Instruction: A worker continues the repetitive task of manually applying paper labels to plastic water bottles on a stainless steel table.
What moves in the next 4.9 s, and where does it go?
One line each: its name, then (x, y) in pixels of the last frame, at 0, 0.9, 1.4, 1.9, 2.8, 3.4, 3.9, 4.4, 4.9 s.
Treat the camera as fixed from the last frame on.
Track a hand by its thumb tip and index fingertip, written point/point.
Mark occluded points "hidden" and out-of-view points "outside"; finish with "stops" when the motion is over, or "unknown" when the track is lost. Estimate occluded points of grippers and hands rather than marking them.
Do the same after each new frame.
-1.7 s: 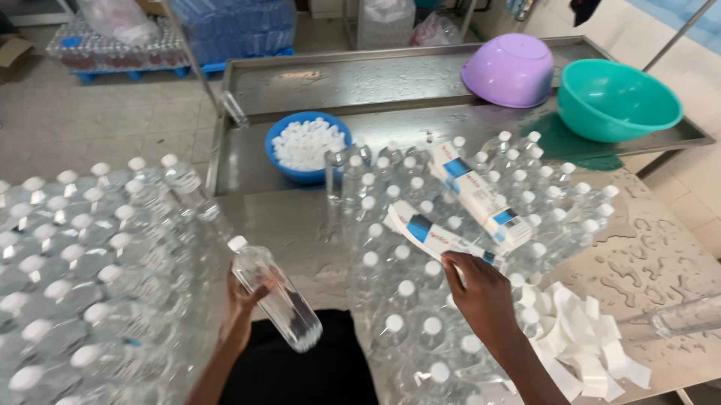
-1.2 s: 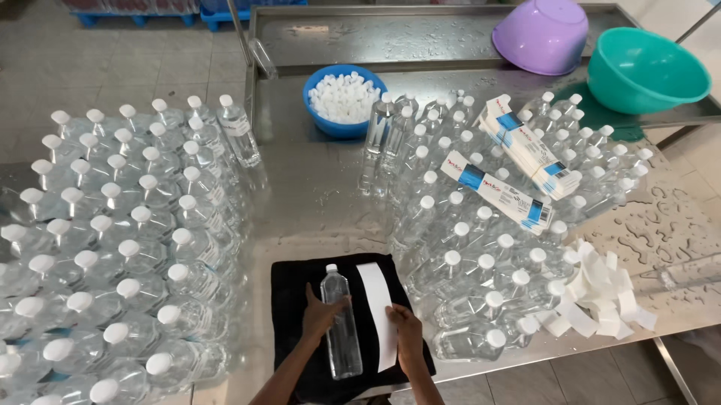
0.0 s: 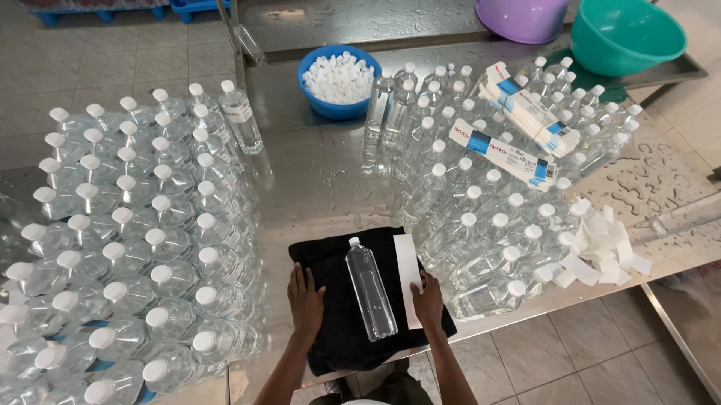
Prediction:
white and blue paper label: (409, 281) (402, 289) (412, 281) (425, 281) (415, 278) (413, 284) (467, 266) (458, 275) (429, 270)
long white backing strip: hidden hidden hidden hidden (446, 266) (527, 241) (566, 250) (548, 237) (608, 210)
left hand: (328, 285)/(309, 265) (370, 274)/(363, 255) (407, 292)/(393, 284) (431, 287)/(420, 293) (424, 294)/(412, 295) (349, 297)/(341, 292) (415, 264)/(409, 260) (421, 279)/(398, 249) (402, 257)/(401, 252)
right hand: (411, 285)/(422, 271) (423, 291)/(411, 274) (419, 302)/(423, 262) (447, 291)/(440, 264) (467, 257)/(454, 263) (588, 232)/(575, 230) (629, 250)/(615, 240) (547, 242)/(528, 224) (597, 212)/(611, 218)

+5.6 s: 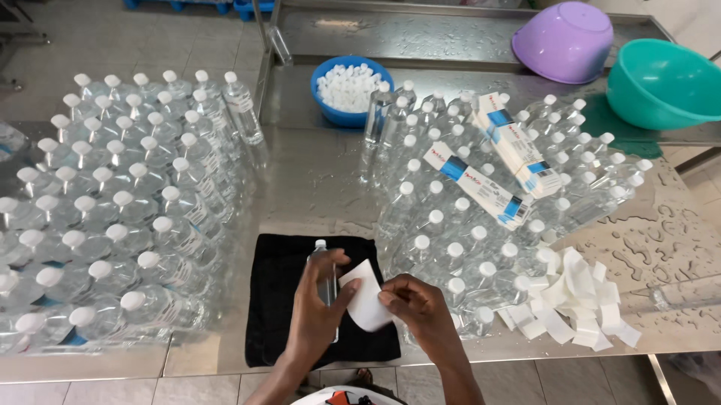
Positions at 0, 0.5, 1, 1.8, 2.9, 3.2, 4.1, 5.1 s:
white and blue paper label: (366, 297) (323, 317) (253, 308) (228, 297) (233, 320) (246, 305) (339, 290) (319, 278)
small white backing scrap: hidden hidden (185, 291) (197, 275) (187, 277) (185, 278) hidden hidden
small white backing scrap: hidden hidden hidden hidden hidden (213, 273) outside hidden
left hand: (358, 287)/(345, 260) (312, 310)/(320, 300) (157, 292)/(183, 291) (191, 283)/(206, 275) (222, 298)/(234, 296) (200, 272)/(212, 273) outside (319, 318)/(317, 294)
right hand: (382, 302)/(382, 304) (325, 311)/(323, 312) (272, 306)/(275, 303) (258, 302)/(258, 285) (248, 324)/(238, 303) (266, 313)/(264, 294) (357, 296)/(362, 281) (317, 311)/(315, 292)

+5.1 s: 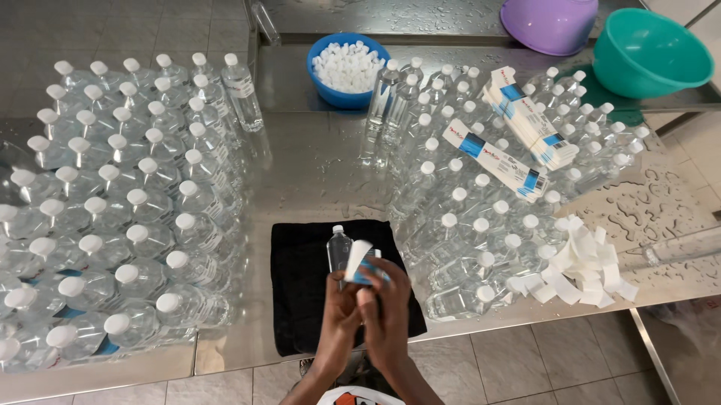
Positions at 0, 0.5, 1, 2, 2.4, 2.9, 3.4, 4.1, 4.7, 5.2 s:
clear water bottle with white cap: (339, 266) (339, 266) (339, 266) (339, 266) (339, 266) (339, 266) (347, 274) (347, 249) (353, 267) (352, 270)
white and blue paper label: (363, 264) (337, 278) (344, 276) (346, 256) (346, 256) (346, 257) (345, 258) (348, 259) (342, 285) (339, 283)
left hand: (367, 304)/(357, 281) (322, 285)/(330, 283) (323, 273)/(318, 281) (327, 251)/(323, 269) (327, 253)/(323, 266) (327, 254)/(319, 265) (333, 256)/(327, 267) (331, 251)/(333, 243) (352, 305)/(337, 262) (365, 293)/(336, 263)
right hand: (369, 298)/(362, 279) (365, 305)/(348, 297) (369, 272)/(371, 273) (368, 252)/(367, 255) (369, 253)/(368, 259) (368, 252)/(369, 258) (356, 249)/(372, 262) (366, 235)/(360, 231) (378, 272)/(395, 263) (384, 266)/(364, 251)

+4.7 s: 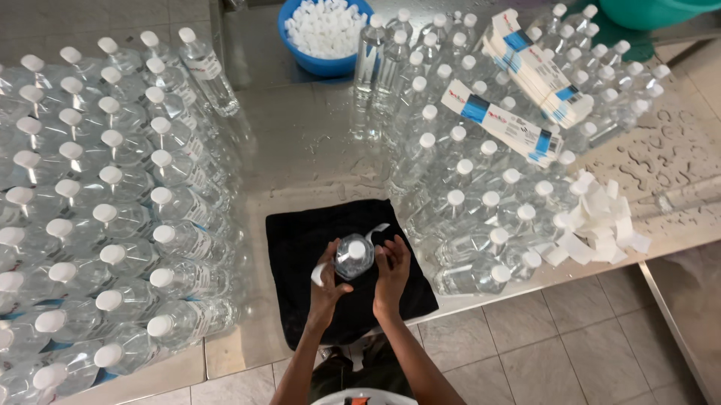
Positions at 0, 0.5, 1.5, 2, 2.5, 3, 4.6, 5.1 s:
clear water bottle with white cap: (354, 258) (352, 258) (355, 254) (353, 254) (360, 257) (357, 257) (214, 89) (217, 97)
white and blue paper label: (344, 273) (341, 272) (339, 269) (339, 269) (352, 266) (350, 268) (214, 91) (214, 91)
left hand: (357, 294)/(336, 248) (369, 276)/(335, 248) (377, 270)/(346, 258) (362, 303)/(348, 283) (353, 281)/(341, 252) (340, 264)/(350, 244) unknown
right hand: (381, 255)/(397, 243) (386, 252)/(363, 237) (386, 217)/(346, 241) (372, 271)/(362, 244) (346, 286)/(348, 257) (345, 286)/(349, 251) (201, 118)/(227, 88) (240, 169)/(253, 144)

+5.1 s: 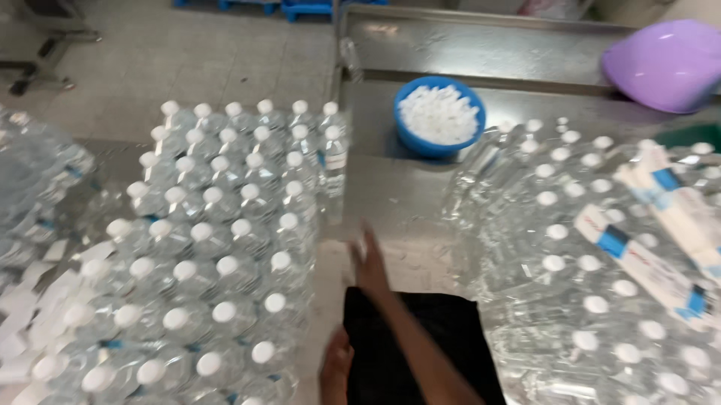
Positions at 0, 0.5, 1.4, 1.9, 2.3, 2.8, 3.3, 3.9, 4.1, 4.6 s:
clear water bottle with white cap: (517, 280) (517, 280) (525, 276) (483, 269) (427, 343) (428, 381) stops
white and blue paper label: hidden (649, 267) (641, 255) (638, 257) (639, 255) (595, 335) outside outside outside outside
right hand: (346, 242)/(361, 218) (498, 344)/(459, 311) (630, 282)/(634, 264) (644, 273)/(639, 267) (643, 277)/(641, 276) (606, 360)/(603, 331) outside/(515, 389) outside outside outside

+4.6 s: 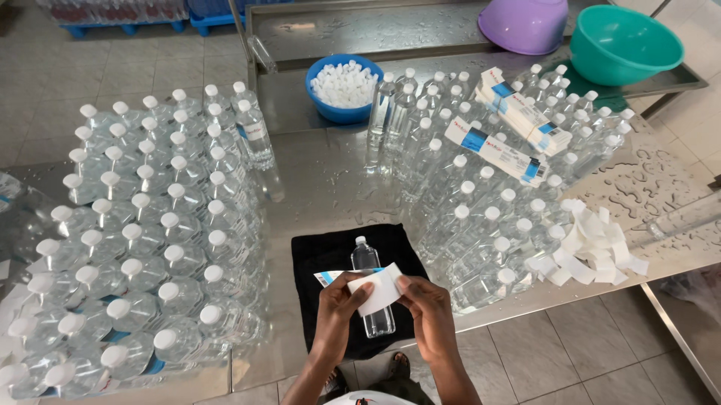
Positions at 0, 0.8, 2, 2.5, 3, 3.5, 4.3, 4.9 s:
white and blue paper label: (366, 288) (401, 284) (483, 312) (506, 297) (431, 297) (462, 279) (402, 308) (332, 309)
long white backing strip: hidden (434, 245) (554, 236) (588, 242) (619, 234) hidden hidden hidden
left hand: (370, 292)/(373, 290) (376, 288)/(382, 276) unknown
right hand: (406, 288)/(396, 287) (449, 263)/(428, 256) (572, 229)/(565, 218) (599, 253)/(586, 232) (608, 237)/(614, 232) (515, 272)/(502, 255) (403, 299)/(399, 299) (350, 304)/(351, 304)

